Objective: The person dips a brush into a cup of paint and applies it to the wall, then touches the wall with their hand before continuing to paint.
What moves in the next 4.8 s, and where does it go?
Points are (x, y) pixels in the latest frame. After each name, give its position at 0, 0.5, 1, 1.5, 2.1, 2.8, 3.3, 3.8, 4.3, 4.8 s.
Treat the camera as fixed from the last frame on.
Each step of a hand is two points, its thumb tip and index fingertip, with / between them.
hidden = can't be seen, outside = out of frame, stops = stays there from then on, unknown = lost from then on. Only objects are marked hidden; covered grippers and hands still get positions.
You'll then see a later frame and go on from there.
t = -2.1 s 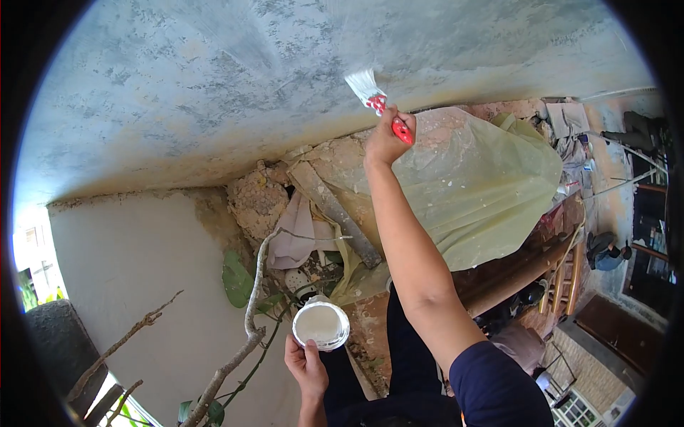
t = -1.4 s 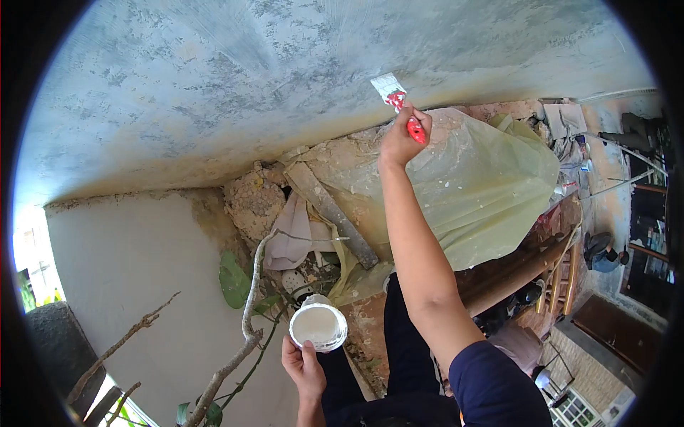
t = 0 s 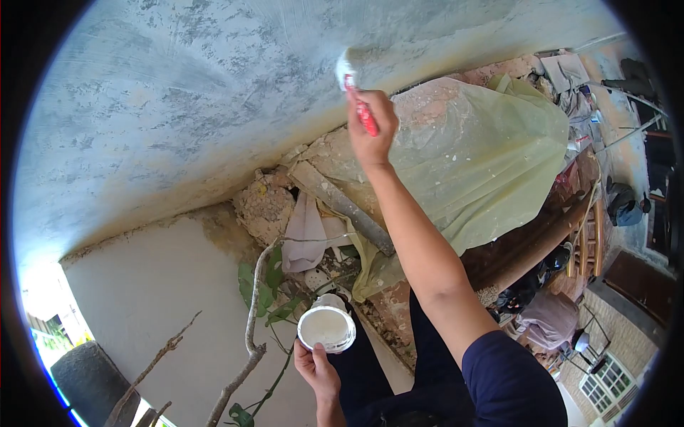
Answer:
red-handled paintbrush: (354, 93) (330, 33) (324, 62) hidden (347, 69) hidden outside outside outside outside
white plastic paint cup: (326, 329) (315, 330) (317, 333) (310, 344) (311, 350) (314, 349) (308, 353) (312, 351) (310, 350) (303, 348)
left hand: (315, 342)/(317, 335) (305, 344)/(308, 343) (307, 347)/(311, 343) (302, 358)/(304, 357) (302, 365)/(305, 360) (307, 364)/(310, 367) (300, 367)/(304, 369) (304, 365)/(308, 368) (301, 366)/(305, 363) (294, 362)/(299, 361)
right hand: (350, 98)/(357, 97) (362, 31)/(361, 48) (343, 66)/(346, 80) unknown

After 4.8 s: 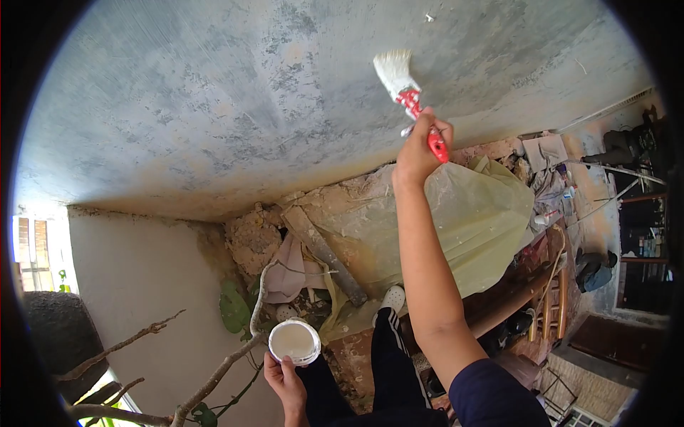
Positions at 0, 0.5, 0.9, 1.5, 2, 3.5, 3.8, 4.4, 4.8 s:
red-handled paintbrush: (413, 105) (408, 140) (401, 106) (392, 98) (386, 81) (354, 97) (324, 38) (349, 65) (345, 106)
white plastic paint cup: (294, 343) (296, 343) (293, 340) (294, 342) (295, 347) (301, 361) stops
left hand: (284, 354)/(288, 354) (285, 354)/(289, 355) (283, 351)/(287, 353) (284, 353)/(288, 354) (286, 359)/(289, 359) (290, 372)/(293, 375) (289, 373)/(292, 375) stops
right hand: (428, 112)/(425, 122) (424, 144)/(419, 154) (419, 114)/(415, 127) (413, 99)/(410, 112) (409, 90)/(406, 104) (384, 106)/(379, 126) (350, 49)/(351, 69) (384, 61)/(379, 79) (369, 106)/(367, 123)

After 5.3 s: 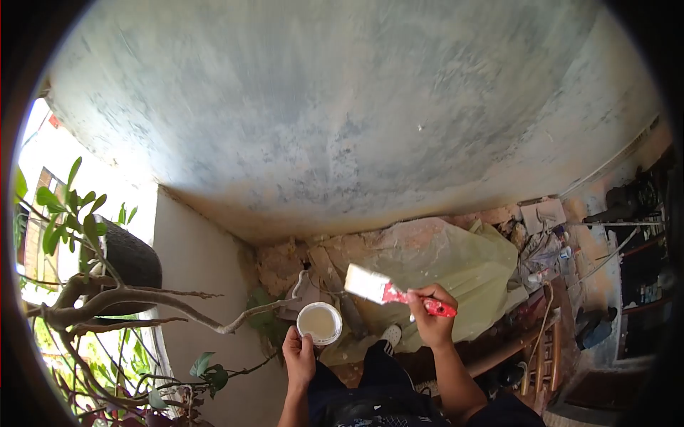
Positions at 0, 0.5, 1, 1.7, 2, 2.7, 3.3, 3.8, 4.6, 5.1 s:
red-handled paintbrush: (397, 295) (397, 379) (394, 372) (396, 375) (399, 378) (420, 363) (402, 373) (396, 382) (387, 375) (387, 377)
white plastic paint cup: (318, 323) (343, 338) (364, 349) (378, 347) (378, 344) (378, 349) (382, 357) (378, 360) (372, 354) (370, 356)
left hand: (308, 333)/(310, 335) (327, 351)/(330, 352) (347, 360)/(345, 359) (362, 359)/(357, 358) (359, 356)/(359, 353) (361, 360)/(356, 361) (363, 366)/(362, 367) (360, 366)/(361, 368) (354, 361)/(359, 361) (351, 361)/(358, 359)
right hand: (413, 292)/(417, 294) (397, 382)/(407, 375) (385, 378)/(392, 365) (389, 384)/(400, 373) (393, 383)/(401, 374) (434, 353)/(437, 358) (396, 376)/(408, 371) (392, 385)/(406, 380) (380, 376)/(394, 372) (381, 380)/(395, 375)

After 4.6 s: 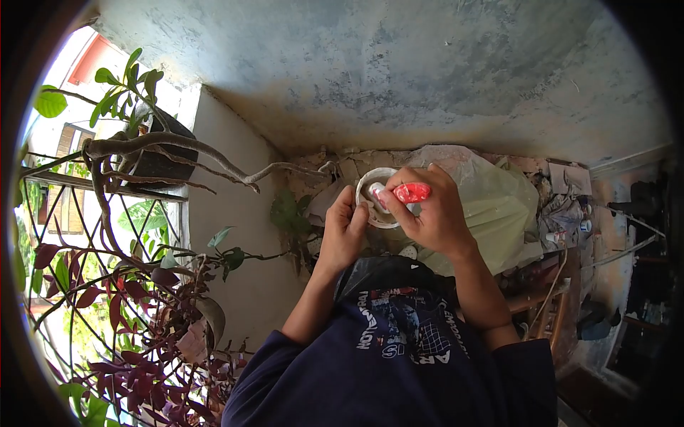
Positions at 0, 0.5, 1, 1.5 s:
red-handled paintbrush: (392, 193) (393, 200) (397, 190) (406, 189)
right hand: (386, 192)/(399, 193) (386, 202)/(400, 201) (391, 190)/(405, 190) (401, 187)/(412, 188)

